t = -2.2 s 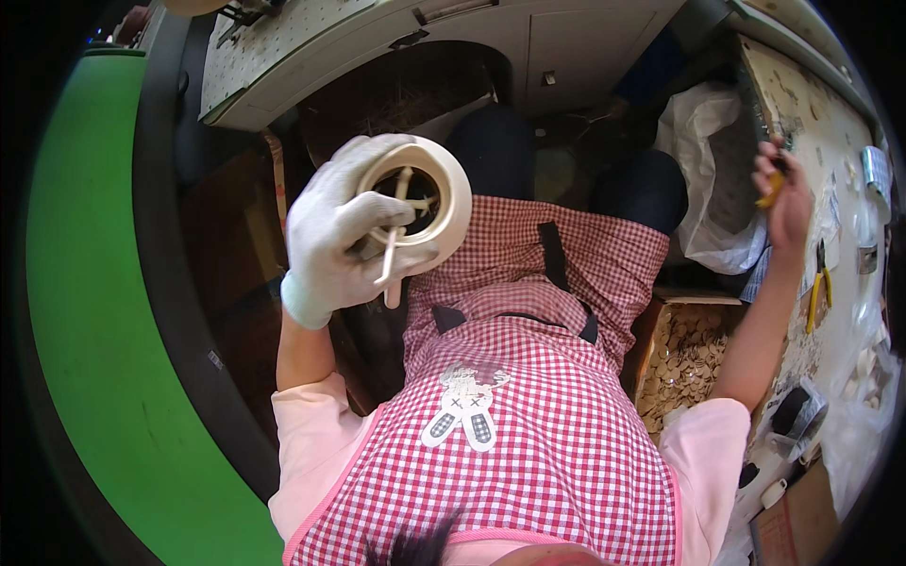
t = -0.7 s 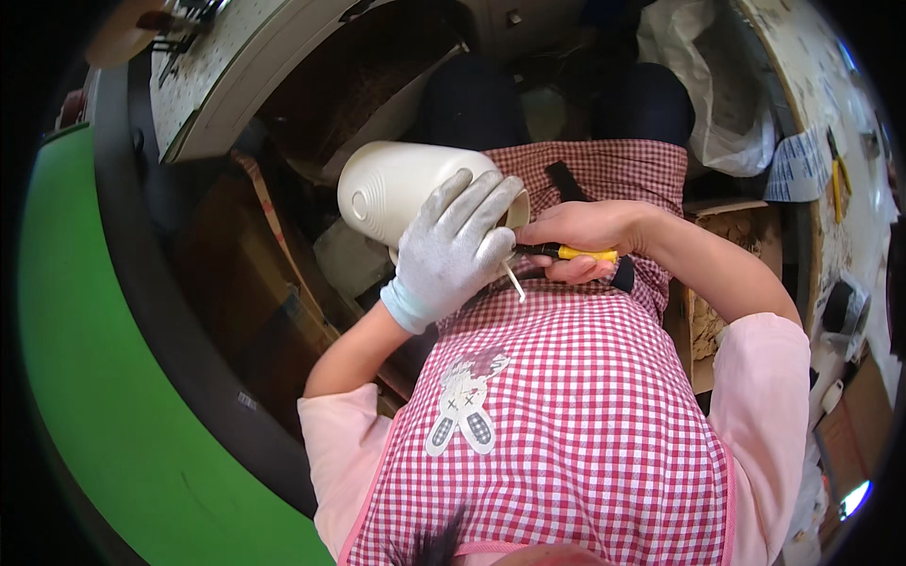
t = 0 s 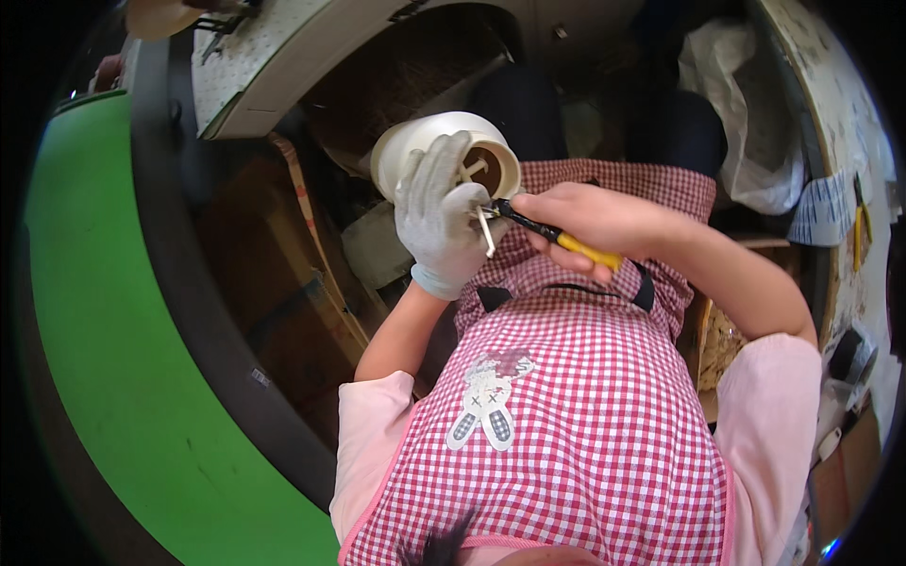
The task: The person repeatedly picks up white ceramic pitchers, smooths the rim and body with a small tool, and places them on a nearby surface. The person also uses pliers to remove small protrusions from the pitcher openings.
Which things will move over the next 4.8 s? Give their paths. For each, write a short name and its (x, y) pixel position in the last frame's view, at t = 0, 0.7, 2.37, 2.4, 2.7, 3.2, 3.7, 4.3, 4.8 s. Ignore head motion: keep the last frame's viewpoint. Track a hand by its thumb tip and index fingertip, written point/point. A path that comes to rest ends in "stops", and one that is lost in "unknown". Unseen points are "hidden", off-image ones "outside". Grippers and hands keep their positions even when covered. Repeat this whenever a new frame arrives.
cream pitcher with handle: (442, 163) (362, 104) (545, 173) (546, 174) (560, 183) (559, 118) (572, 171) (593, 173) (609, 174)
yellow-handled cutting pliers: (552, 233) (848, 109) (840, 132) stops
white branched plastic sprue: (483, 219) (314, 143) hidden hidden hidden hidden hidden hidden hidden
left hand: (510, 191)/(476, 179) (383, 120)/(339, 117) (585, 243)/(567, 147) (586, 248)/(572, 153) (582, 246)/(532, 126) (490, 167)/(518, 122) (531, 218)/(560, 172) unknown
right hand: (525, 193)/(548, 244) (837, 112)/(838, 117) (575, 237)/(557, 203) (581, 240)/(565, 213) (603, 256)/(599, 225) outside outside unknown

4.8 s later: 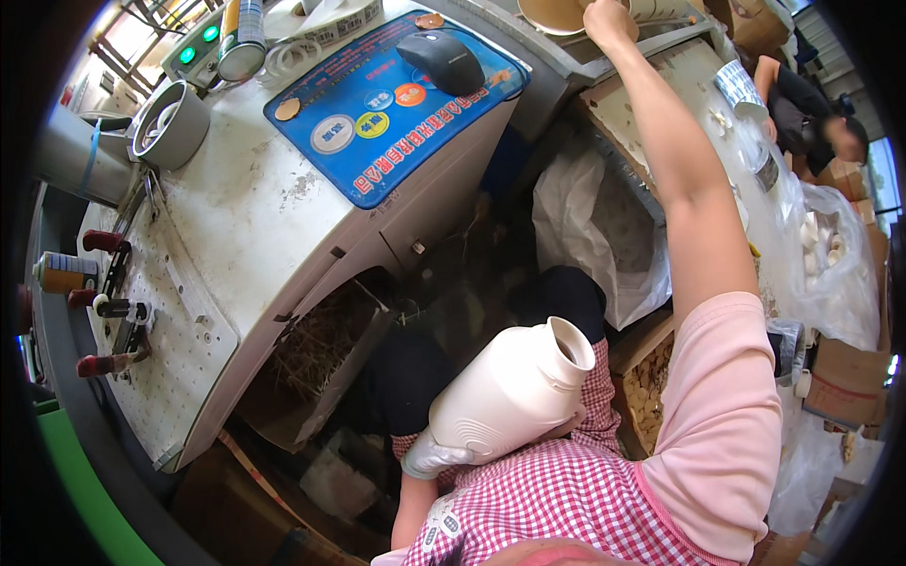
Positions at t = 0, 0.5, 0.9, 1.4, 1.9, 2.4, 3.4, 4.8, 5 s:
cream pitcher with handle: (510, 392) (496, 388) (497, 385) (498, 390) (486, 390) (494, 392) (493, 397) (495, 392) (489, 387)
small tan disc: hidden hidden hidden (638, 365) (508, 423) (512, 425) (515, 426) (486, 420) (475, 416)
left hand: (469, 456)/(475, 404) (455, 448)/(449, 403) (479, 438)/(470, 405) (466, 435)/(469, 404) (491, 436)/(488, 409) (504, 432)/(490, 409) (510, 437)/(491, 411) (499, 434)/(484, 410) (487, 419)/(470, 398)
right hand: outside/(609, 3) (592, 54)/(597, 47) (635, 362)/(637, 357) (639, 355)/(636, 358) (522, 423)/(518, 416) (521, 425)/(525, 426) (522, 425)/(527, 425) (500, 415)/(533, 389) (527, 387)/(546, 369)

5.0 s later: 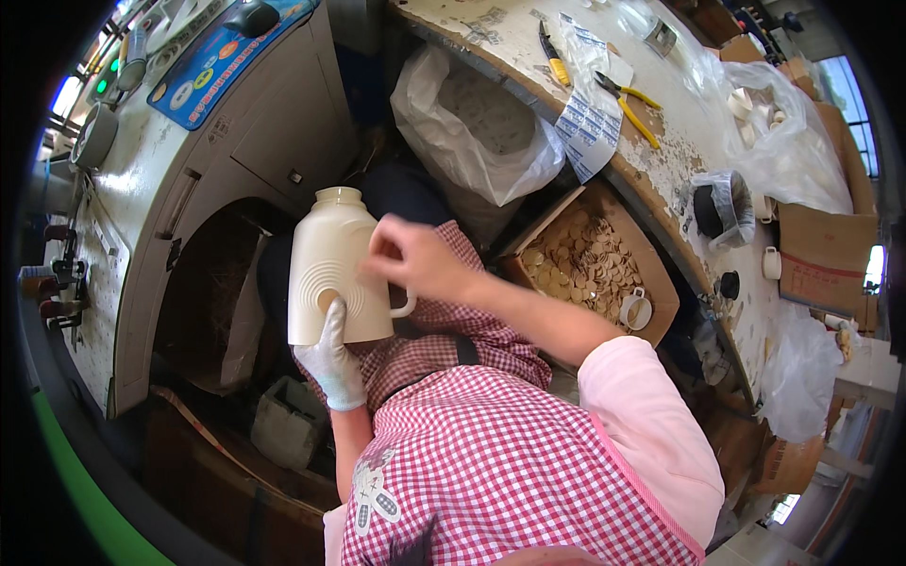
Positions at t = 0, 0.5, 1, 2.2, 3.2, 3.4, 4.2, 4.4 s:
cream pitcher with handle: (337, 269) (331, 269) (322, 273) (329, 282) (315, 262) (119, 337) hidden hidden
small tan disc: (328, 301) (324, 284) (328, 276) (341, 286) (356, 299) (186, 334) hidden hidden
small thin metal tool: hidden (538, 19) (349, 284) (356, 271) (514, 49) (531, 32) hidden hidden
left hand: (338, 301)/(324, 285) (316, 301)/(320, 278) (314, 303)/(325, 280) (333, 308)/(339, 292) (306, 327)/(272, 305) (152, 411)/(128, 391) unknown
right hand: (366, 259)/(390, 241) (531, 33)/(533, 33) (372, 291)/(336, 277) (377, 270)/(362, 252) (451, 51)/(444, 53) (528, 43)/(540, 35) (392, 208)/(386, 201) (391, 209)/(385, 202)

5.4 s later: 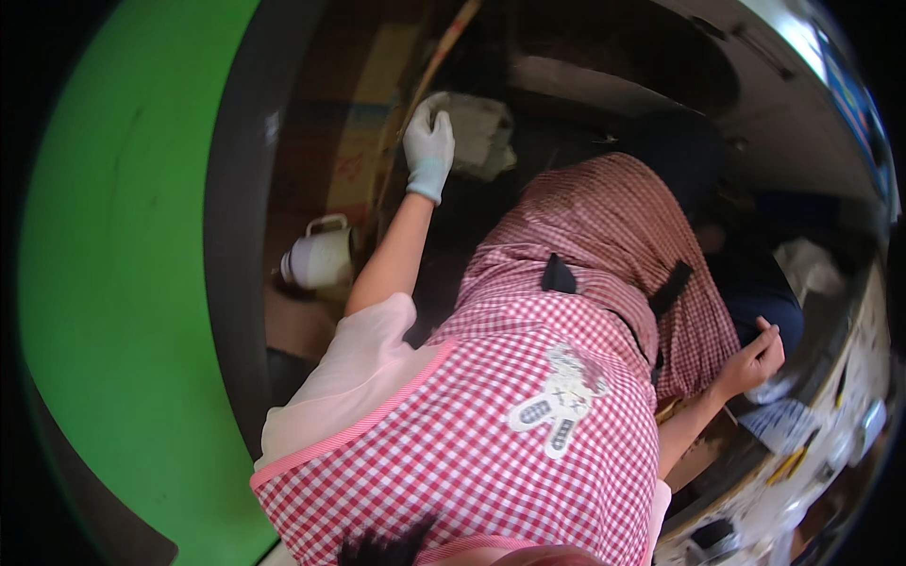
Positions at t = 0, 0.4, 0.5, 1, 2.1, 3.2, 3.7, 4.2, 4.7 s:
cream pitcher with handle: (320, 259) (299, 262) (301, 263) (286, 276) (806, 378) (715, 231) (649, 191) (713, 140) (867, 165)
yellow-handled cutting pliers: hidden hidden hidden (843, 386) (843, 386) (742, 248) (689, 317) (713, 303) (830, 354)
white branched plastic sprue: hidden hidden hidden hidden (768, 220) (678, 251) (648, 297) (685, 244) hidden
left hand: (439, 110)/(436, 97) (332, 193)/(315, 190) (334, 213)/(317, 217) (324, 230)/(316, 236) (747, 257)/(770, 233) (674, 269)/(710, 237) (652, 287)/(668, 270) (674, 219)/(708, 198) (692, 100)/(707, 52)
right hand: (772, 326)/(764, 319) (756, 291)/(748, 289) (739, 281)/(738, 286) (719, 265)/(721, 273) (752, 317)/(762, 293) (724, 263)/(745, 251) (688, 289)/(671, 342) (706, 240)/(692, 288) (838, 360)/(823, 355)

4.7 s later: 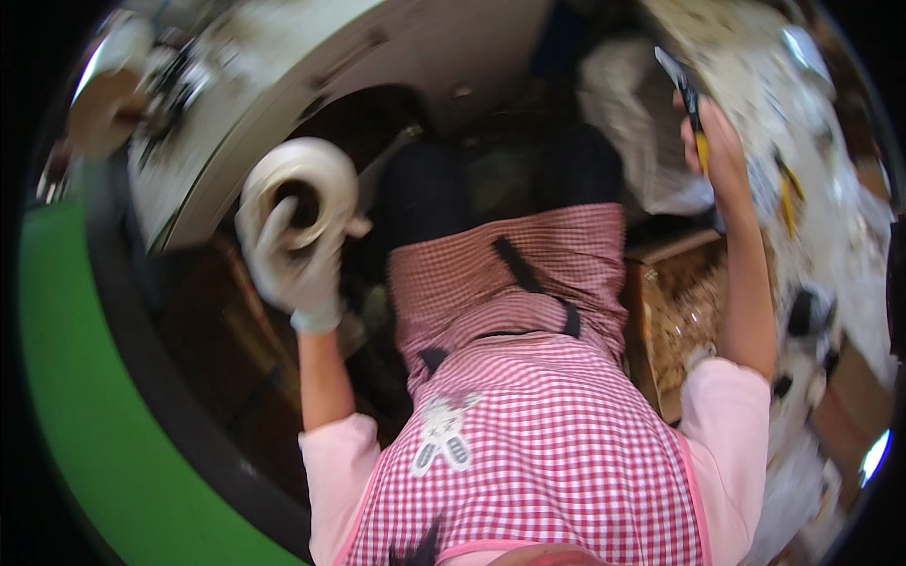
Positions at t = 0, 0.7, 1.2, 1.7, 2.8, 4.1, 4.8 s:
cream pitcher with handle: (110, 99) (110, 99) (110, 99) (110, 99) (110, 99) outside hidden
cream pitcher with handle: (302, 194) (356, 244) (374, 240) (416, 255) (480, 191) (527, 208) (534, 200)
yellow-handled cutting pliers: (691, 110) (753, 112) stops
left hand: (336, 210)/(289, 200) (278, 247)/(281, 258) (398, 277)/(288, 217) (482, 302)/(417, 233) (428, 243)/(447, 185) (471, 251)/(495, 220) (486, 247)/(505, 221)
right hand: (703, 102)/(689, 118) (658, 145)/(660, 148) (667, 135)/(667, 141) (479, 304)/(433, 283) (563, 46)/(557, 37) unknown

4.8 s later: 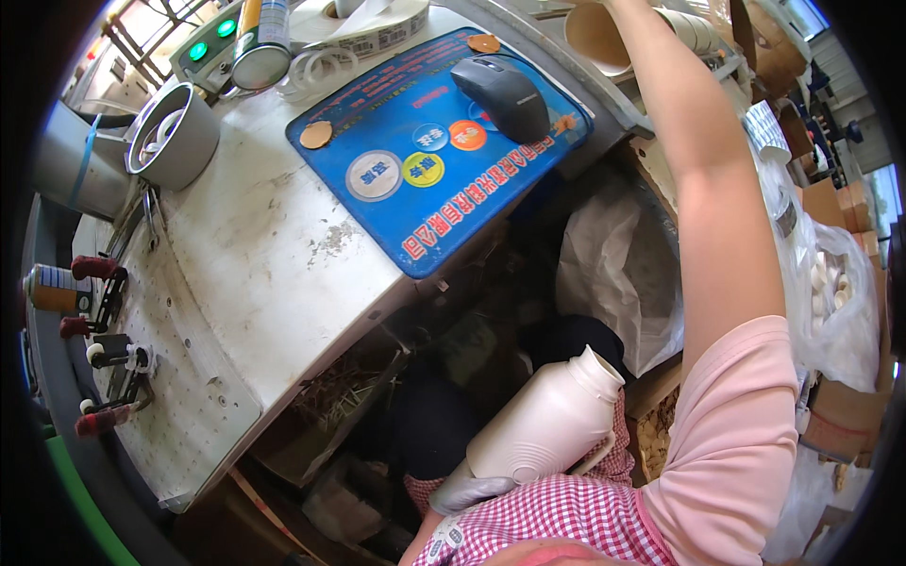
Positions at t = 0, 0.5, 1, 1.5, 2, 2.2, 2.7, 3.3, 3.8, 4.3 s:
cream pitcher with handle: (545, 422) (548, 422) (544, 420) (540, 410) (510, 418) (520, 433) (525, 441) stops
small tan disc: hidden hidden hidden hidden hidden hidden (667, 405) (544, 472) (555, 474) (543, 475)
left hand: (514, 484)/(518, 439) (513, 485)/(517, 444) (517, 477)/(518, 437) (514, 476)/(513, 434) (475, 478)/(472, 437) (478, 487)/(488, 461) (490, 486)/(496, 456) (523, 489)/(510, 456) (532, 492)/(522, 463) (531, 492)/(526, 467)
right hand: outside outside outside outside (686, 378)/(682, 379) (653, 408)/(654, 404) (663, 402)/(667, 399) (550, 476)/(551, 465) (559, 473)/(552, 460) (553, 472)/(551, 469)

